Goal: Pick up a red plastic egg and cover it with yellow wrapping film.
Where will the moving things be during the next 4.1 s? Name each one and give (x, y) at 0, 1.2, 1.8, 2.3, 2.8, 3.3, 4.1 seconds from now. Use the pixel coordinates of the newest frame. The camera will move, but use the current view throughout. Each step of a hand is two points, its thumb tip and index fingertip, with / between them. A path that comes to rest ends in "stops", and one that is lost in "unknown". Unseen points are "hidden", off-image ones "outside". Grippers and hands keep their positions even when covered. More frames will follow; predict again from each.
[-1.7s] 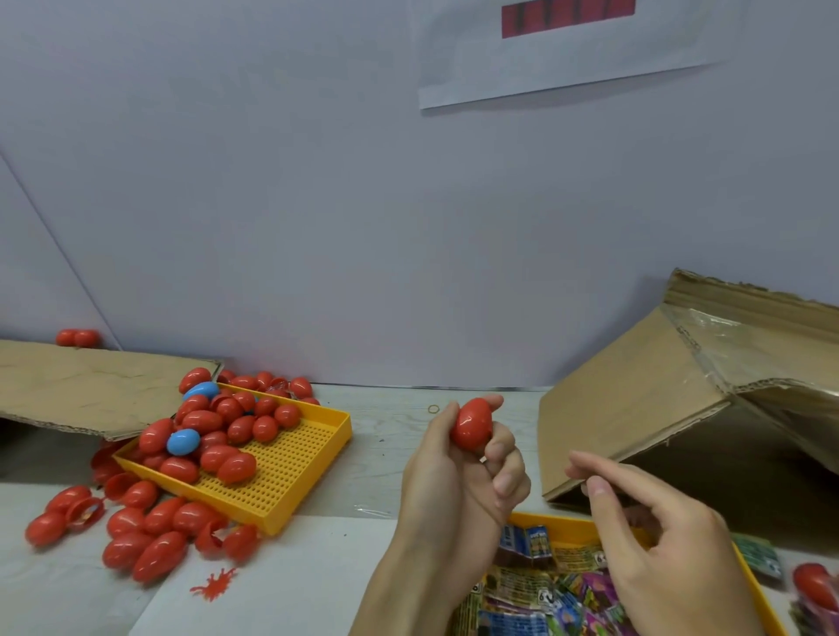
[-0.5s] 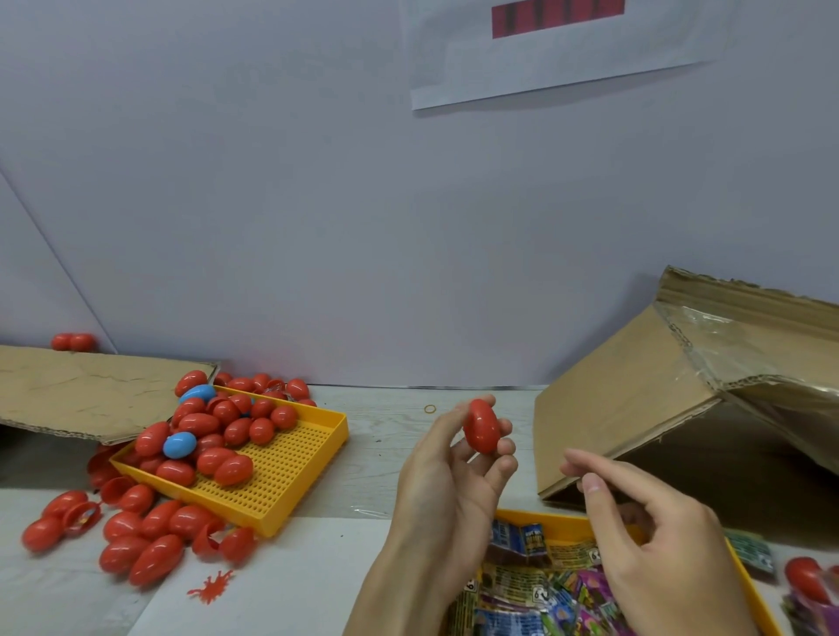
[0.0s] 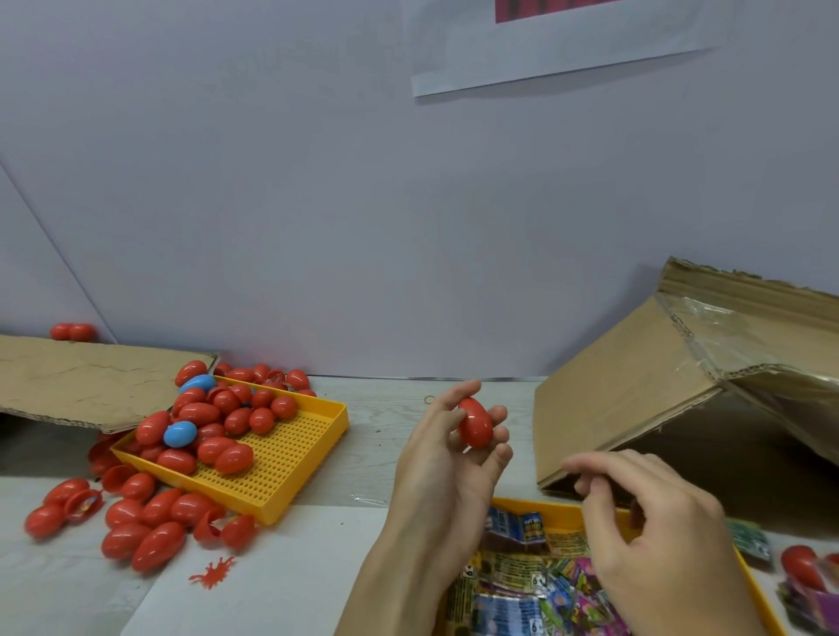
red plastic egg: (475, 424) (461, 415) (475, 420) (473, 423) (466, 446) (499, 470) (489, 455)
yellow wrapping film: (515, 574) (515, 574) (511, 565) (511, 570) (542, 515) (577, 474) (554, 462)
left hand: (470, 404)/(486, 385) (446, 398)/(474, 400) (470, 400)/(474, 392) (469, 401)/(471, 394) (479, 413)/(496, 413) (566, 454)/(554, 483) (553, 424)/(538, 466)
right hand: (585, 489)/(555, 478) (522, 577)/(518, 555) (503, 566)/(486, 555) (498, 568)/(481, 554) (549, 504)/(539, 514) (595, 454)/(581, 428) (592, 480)/(560, 461)

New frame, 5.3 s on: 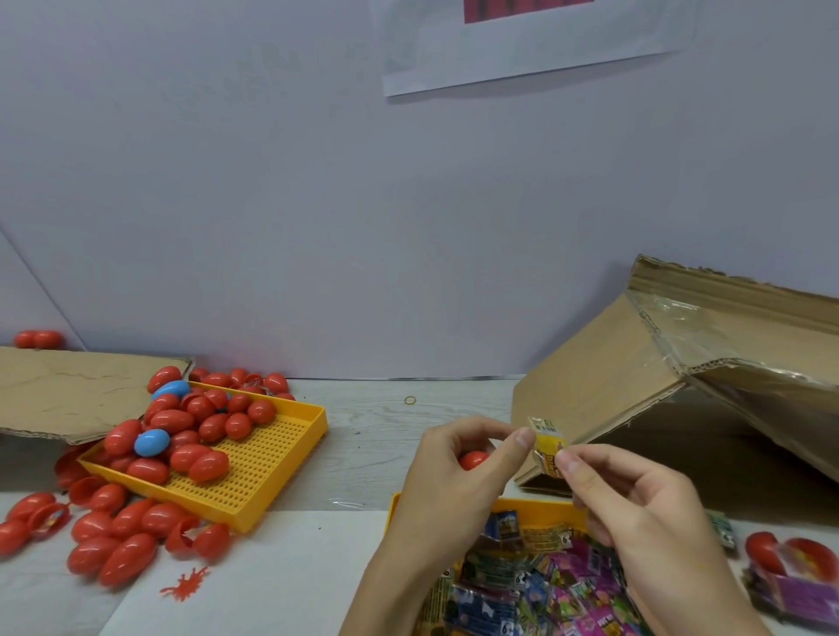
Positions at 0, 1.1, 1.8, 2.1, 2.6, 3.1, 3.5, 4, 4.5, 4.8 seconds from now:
red plastic egg: (475, 462) (482, 471) (478, 464) (481, 460) (492, 432) (501, 475) (495, 475) (495, 478) (504, 477) (512, 480)
yellow wrapping film: (547, 447) (547, 459) (543, 473) (554, 468) (558, 457) (540, 464) (525, 467) (519, 467) (525, 470) (532, 471)
left hand: (537, 430)/(539, 442) (537, 459)/(539, 462) (529, 442)/(541, 448) (533, 440)/(541, 440) (516, 429)/(499, 393) (521, 499)/(519, 456) (524, 476)/(512, 448) (519, 484)/(502, 453) (526, 494)/(501, 448) (533, 500)/(505, 447)
right hand: (563, 467)/(542, 451) (569, 464)/(547, 447) (565, 462)/(533, 449) (563, 454)/(548, 464) (565, 447)/(556, 458) (550, 464)/(534, 465) (534, 486)/(522, 458) (528, 503)/(522, 467) (531, 491)/(522, 446) (529, 496)/(519, 457)

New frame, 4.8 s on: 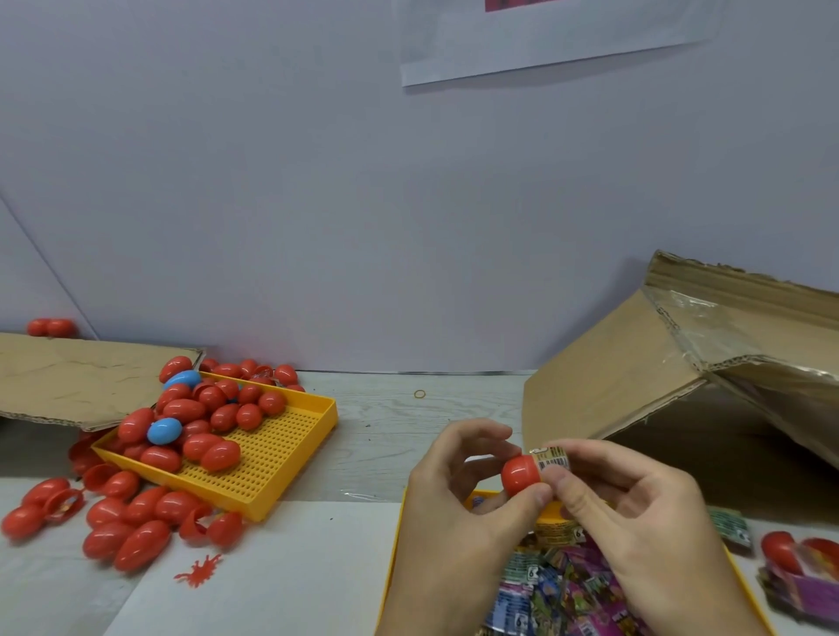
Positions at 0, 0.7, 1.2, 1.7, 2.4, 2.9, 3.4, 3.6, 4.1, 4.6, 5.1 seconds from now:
yellow wrapping film: (549, 466) (549, 469) (545, 463) (550, 472) (546, 459) (551, 459) (541, 450) (543, 452) (535, 462) (530, 464) (538, 473)
left hand: (549, 494)/(522, 441) (541, 493)/(519, 442) (530, 480)/(537, 449) (536, 497)/(536, 463) (542, 474)/(542, 441) (547, 476)/(553, 450) (532, 462)/(534, 446) (534, 456)/(538, 454) (545, 457)/(566, 474) (552, 461)/(573, 492) (535, 455)/(567, 495)
right hand: (547, 490)/(536, 451) (545, 491)/(527, 455) (541, 497)/(527, 442) (546, 502)/(533, 437) (551, 490)/(533, 442) (551, 494)/(540, 437) (526, 509)/(533, 442) (509, 507)/(531, 444) (520, 519)/(521, 452) (522, 523)/(517, 459) (513, 523)/(515, 459)

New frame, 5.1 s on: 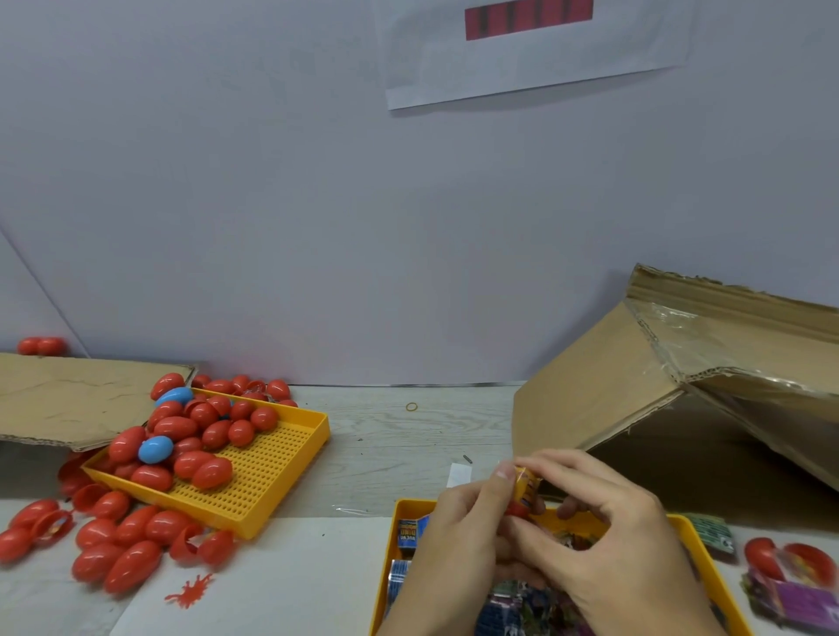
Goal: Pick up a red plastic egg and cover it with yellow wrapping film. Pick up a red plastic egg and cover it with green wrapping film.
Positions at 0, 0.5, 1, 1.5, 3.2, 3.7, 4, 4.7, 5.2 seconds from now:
red plastic egg: (520, 493) (524, 484) (527, 481) (520, 484) (750, 323) hidden hidden hidden hidden
yellow wrapping film: (524, 485) (525, 476) (529, 487) (520, 486) (740, 321) hidden hidden hidden hidden
red plastic egg: (212, 473) (212, 473) (212, 473) (212, 473) (212, 473) (289, 459) (343, 449) (500, 421) (512, 458)
left hand: (520, 468)/(553, 507) (504, 462)/(542, 488) (531, 472)/(560, 508) (507, 461)/(541, 483) (612, 305)/(577, 310) unknown
right hand: (501, 536)/(502, 472) (524, 541)/(514, 457) (510, 526)/(511, 462) (515, 540)/(505, 458) (511, 457)/(488, 451) (542, 480)/(517, 468) (540, 490)/(515, 485) (533, 488)/(516, 462) (517, 501)/(521, 456)

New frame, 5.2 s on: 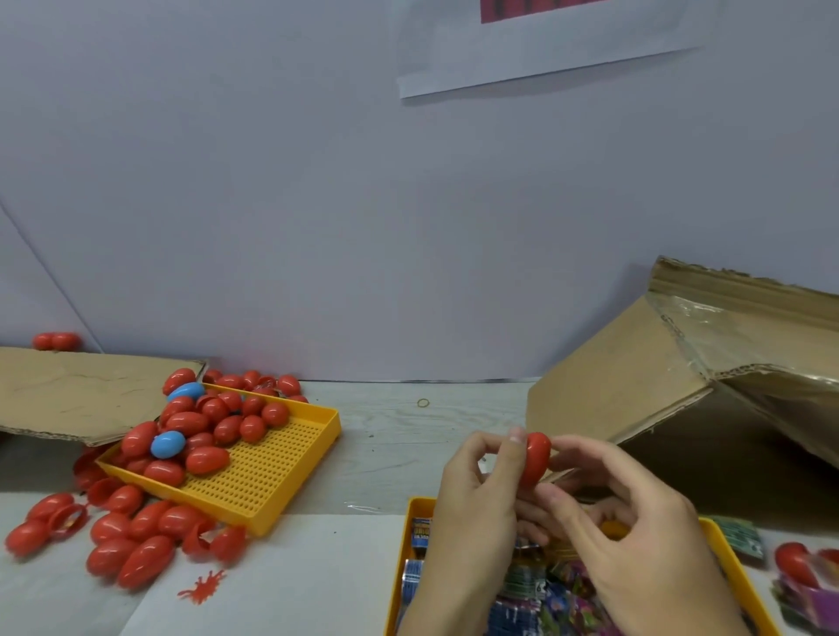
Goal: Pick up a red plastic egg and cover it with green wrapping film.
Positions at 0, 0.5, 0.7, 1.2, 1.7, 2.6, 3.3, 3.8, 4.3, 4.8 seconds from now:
red plastic egg: (534, 459) (543, 457) (528, 458) (463, 459) (434, 457) (449, 450) (478, 473) (484, 471) (492, 475) (493, 475)
green wrapping film: (514, 580) (514, 580) (514, 580) (514, 580) (506, 575) hidden (544, 481) (552, 479) (556, 477) (563, 474)
left hand: (527, 426)/(535, 458) (573, 458)/(534, 457) (527, 433)/(535, 460) (468, 430)/(494, 435) (441, 430)/(460, 444) (463, 428)/(458, 424) (537, 447)/(539, 480) (560, 454)/(542, 478) (567, 480)/(551, 488) (568, 476)/(561, 475)
right hand: (535, 502)/(540, 456) (556, 488)/(549, 443) (558, 477)/(550, 439) (565, 491)/(536, 475) (478, 577)/(467, 548) (489, 556)/(460, 546) (543, 488)/(545, 470) (568, 494)/(559, 467) (550, 484)/(563, 470) (554, 490)/(567, 481)

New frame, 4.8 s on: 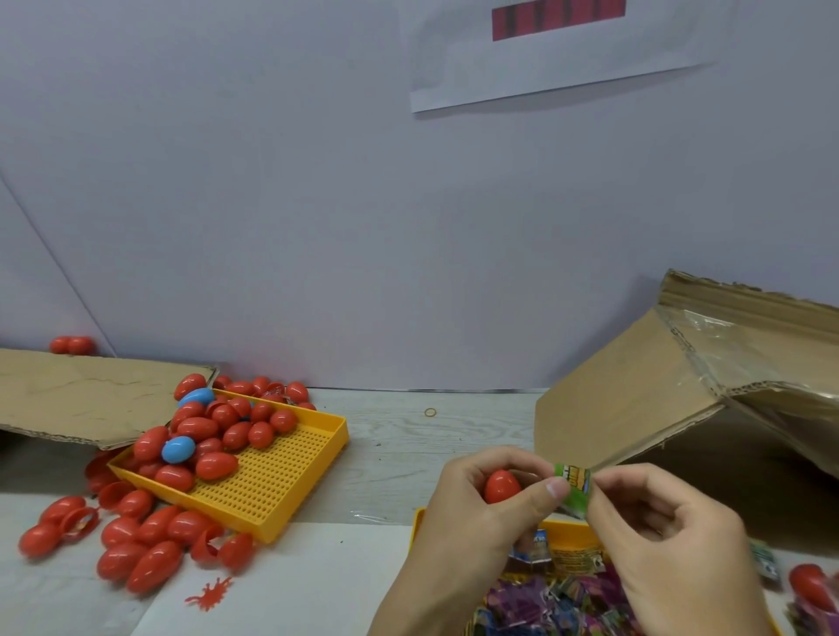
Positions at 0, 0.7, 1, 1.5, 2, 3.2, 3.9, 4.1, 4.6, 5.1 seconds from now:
red plastic egg: (502, 489) (505, 492) (522, 499) (498, 477) (498, 480) (497, 476) (506, 484) (514, 475) (545, 473) (549, 478)
green wrapping film: (572, 488) (565, 510) (568, 501) (553, 493) (545, 492) (543, 501) (592, 475) (613, 453) (596, 466) (573, 476)
left hand: (578, 491)/(570, 490) (562, 494)/(564, 491) (597, 535)/(581, 481) (531, 488)/(553, 455) (535, 487)/(552, 452) (547, 480)/(538, 476) (572, 491)/(549, 477) (536, 477)/(549, 472) (569, 484)/(556, 455) (569, 485)/(565, 458)
right hand: (562, 505)/(576, 495) (558, 526)/(553, 462) (575, 521)/(571, 457) (543, 531)/(556, 452) (570, 504)/(564, 438) (561, 514)/(543, 483) (605, 488)/(590, 489) (626, 474)/(609, 466) (602, 464)/(605, 465) (575, 483)/(578, 463)

